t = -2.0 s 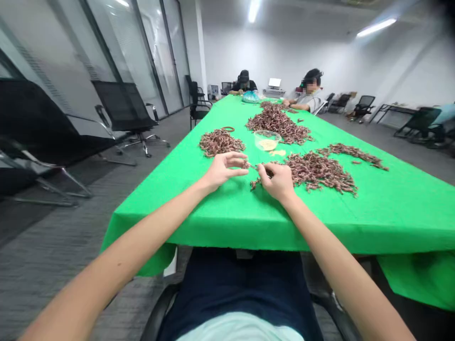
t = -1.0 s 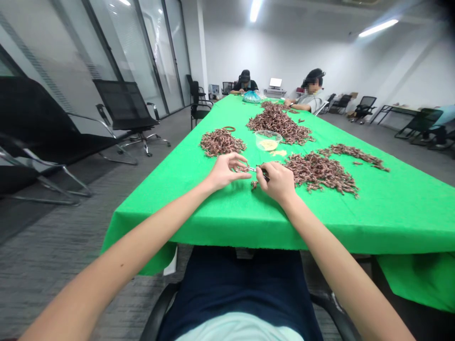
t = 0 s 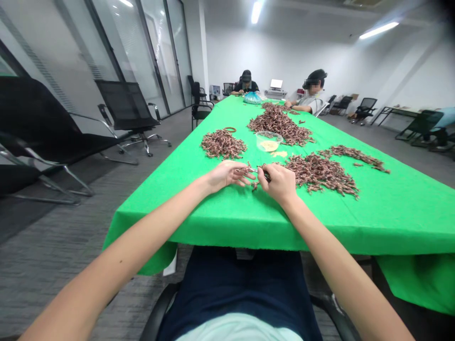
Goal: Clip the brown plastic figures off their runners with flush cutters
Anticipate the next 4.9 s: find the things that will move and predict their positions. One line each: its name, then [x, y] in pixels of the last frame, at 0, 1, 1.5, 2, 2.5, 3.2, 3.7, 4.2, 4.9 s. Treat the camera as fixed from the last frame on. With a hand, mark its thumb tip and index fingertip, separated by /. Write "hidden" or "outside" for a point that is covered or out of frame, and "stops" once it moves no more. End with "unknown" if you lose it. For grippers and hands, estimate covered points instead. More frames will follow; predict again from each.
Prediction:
black-handled flush cutters: [263, 172] [265, 171] [265, 171] [265, 172] [265, 172] [266, 170] [264, 170] [274, 166] [268, 169]
brown plastic figure on runner: [255, 188] [255, 188] [255, 188] [255, 188] [255, 188] [255, 188] [255, 188] [260, 181] [252, 166]
left hand: [249, 166]/[253, 172] [252, 172]/[251, 166] [252, 174]/[251, 168] [251, 172]/[252, 167] [252, 174]/[252, 169] [245, 174]/[245, 168] [226, 120]/[223, 115] [262, 189]/[255, 183] [254, 171]/[254, 166]
right hand: [259, 170]/[263, 176] [261, 168]/[262, 175] [261, 168]/[263, 179] [261, 168]/[263, 178] [261, 168]/[265, 181] [262, 167]/[263, 176] [259, 168]/[264, 175] [272, 161]/[270, 170] [263, 165]/[266, 170]

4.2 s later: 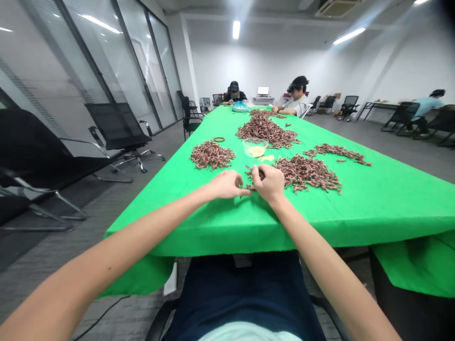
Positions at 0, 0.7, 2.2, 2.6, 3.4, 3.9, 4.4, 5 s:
black-handled flush cutters: [257, 172] [252, 176] [249, 178] stops
brown plastic figure on runner: [247, 188] [237, 175] [235, 175] [235, 176] [237, 175] [238, 176] [236, 176] [234, 177]
left hand: [249, 195]/[242, 190] [237, 179]/[239, 174] [235, 179]/[238, 176] [236, 180]/[239, 175] [237, 180]/[238, 174] [238, 181]/[239, 174] [238, 181]/[238, 174] [234, 172]/[237, 177]
right hand: [254, 168]/[255, 176] [247, 173]/[251, 177] [245, 177]/[249, 179] [245, 177]/[249, 180] [247, 175]/[248, 180] [246, 174]/[250, 184] [246, 173]/[251, 184] [246, 177]/[249, 178]

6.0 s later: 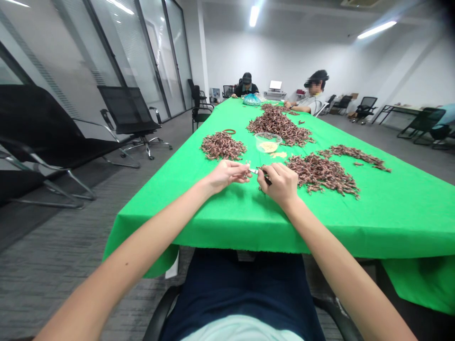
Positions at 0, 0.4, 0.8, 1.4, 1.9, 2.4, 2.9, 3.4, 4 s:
left hand: [251, 168]/[251, 173] [252, 177]/[253, 168] [249, 170]/[250, 159] [252, 174]/[251, 166] [252, 172]/[250, 168] [252, 171]/[253, 168] [251, 170]/[254, 170] [253, 176]/[255, 168] [252, 174]/[252, 168]

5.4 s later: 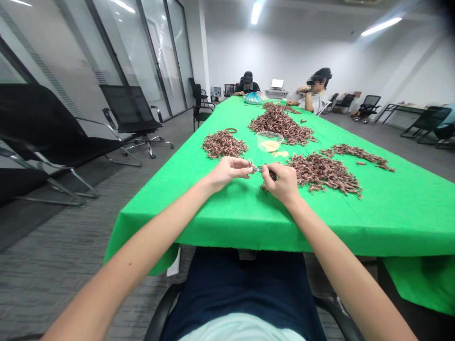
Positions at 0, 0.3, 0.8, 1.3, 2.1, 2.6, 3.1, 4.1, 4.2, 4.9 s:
black-handled flush cutters: [267, 172] [268, 172] [268, 172] [268, 172] [268, 171] [268, 170] [270, 170] [291, 158] [290, 158] [273, 170]
brown plastic figure on runner: [253, 168] [254, 168] [253, 168] [253, 166] [253, 164] [240, 170] [225, 133] hidden hidden hidden
brown plastic figure on runner: hidden hidden hidden hidden hidden hidden hidden [261, 166] [258, 162] [249, 166]
left hand: [254, 171]/[255, 168] [255, 174]/[255, 169] [255, 176]/[254, 168] [254, 173]/[255, 164] [251, 163]/[253, 157] [244, 164]/[242, 164] [228, 124]/[226, 125] [262, 162]/[261, 158] [259, 160]/[258, 157] [251, 171]/[244, 165]
right hand: [263, 169]/[263, 175] [263, 168]/[265, 179] [263, 168]/[266, 181] [264, 168]/[265, 177] [265, 167]/[264, 175] [264, 168]/[264, 175] [265, 167]/[266, 175] [292, 154]/[286, 168] [290, 154]/[285, 168] [263, 167]/[267, 169]

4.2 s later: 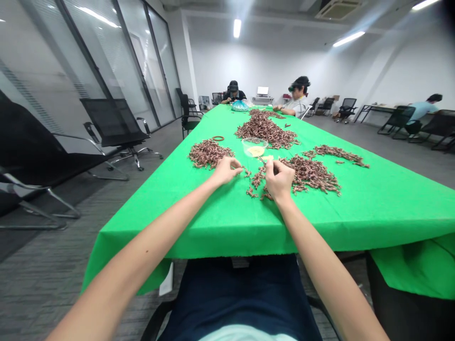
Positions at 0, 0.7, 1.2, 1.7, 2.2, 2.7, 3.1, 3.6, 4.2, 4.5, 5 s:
black-handled flush cutters: [270, 164] [256, 176] [250, 179] [249, 180] [250, 180] [250, 181] [247, 179] [249, 179] [248, 180] [248, 179] [252, 177]
brown plastic figure on runner: [243, 169] [233, 174] [235, 175] [234, 175] [234, 176] [234, 176] [233, 175] [234, 174] [234, 175] [234, 176] [237, 173]
left hand: [244, 166]/[243, 164] [234, 179]/[228, 173] [240, 184]/[234, 178] [242, 187]/[234, 179] [242, 187]/[234, 180] [241, 188]/[234, 180] [241, 186]/[233, 179] [241, 183]/[233, 177] [242, 184]/[234, 179] [241, 184]/[234, 179] [238, 179]/[237, 174]
right hand: [270, 160]/[267, 173] [247, 174]/[251, 175] [245, 177]/[248, 185] [245, 177]/[248, 185] [241, 179]/[247, 181] [242, 181]/[244, 177] [243, 179]/[248, 185] [244, 178]/[249, 179] [243, 179]/[248, 180] [243, 179]/[248, 181] [248, 175]/[249, 178]

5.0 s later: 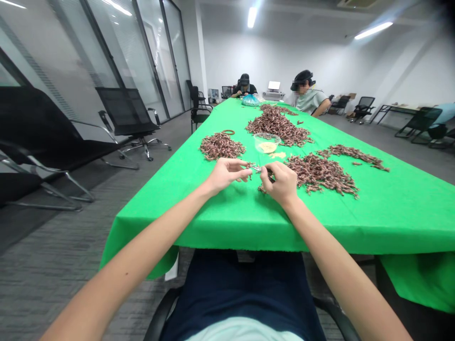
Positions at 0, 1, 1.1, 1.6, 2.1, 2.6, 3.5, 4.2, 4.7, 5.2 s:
black-handled flush cutters: [266, 172] [266, 172] [266, 172] [259, 169] [257, 171] [257, 172] [259, 168] stops
brown plastic figure on runner: [252, 167] [238, 167] [239, 166] [246, 163] [247, 163] [247, 163] [247, 162] [249, 164] stops
left hand: [253, 174]/[251, 168] [238, 160]/[240, 163] [237, 159]/[239, 162] [247, 165]/[245, 161] [249, 169]/[247, 162] [250, 170]/[247, 164] [247, 164]/[246, 159] [249, 169]/[247, 162] [249, 168]/[247, 164] [249, 168]/[250, 166]
right hand: [263, 169]/[263, 173] [260, 169]/[262, 176] [260, 169]/[262, 176] [261, 166]/[260, 179] [258, 168]/[257, 183] [256, 169]/[257, 183] [259, 168]/[259, 178] [257, 171]/[260, 171] stops

